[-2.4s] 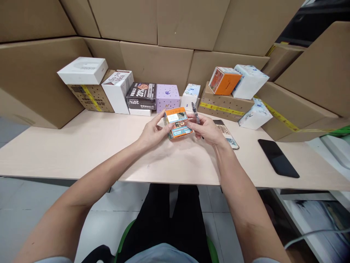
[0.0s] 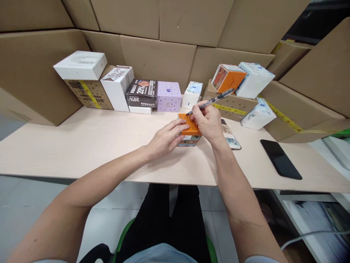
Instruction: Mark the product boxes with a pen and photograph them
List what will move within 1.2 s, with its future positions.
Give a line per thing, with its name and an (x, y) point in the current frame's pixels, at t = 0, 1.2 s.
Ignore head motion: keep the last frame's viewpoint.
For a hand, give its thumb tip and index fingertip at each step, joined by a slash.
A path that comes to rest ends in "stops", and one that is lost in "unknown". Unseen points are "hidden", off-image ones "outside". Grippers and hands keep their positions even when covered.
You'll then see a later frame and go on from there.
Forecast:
black and clear pen: (211, 102) (200, 124)
left hand: (182, 136)/(191, 128) (178, 131)/(184, 122)
right hand: (192, 106)/(194, 111) (197, 130)/(202, 132)

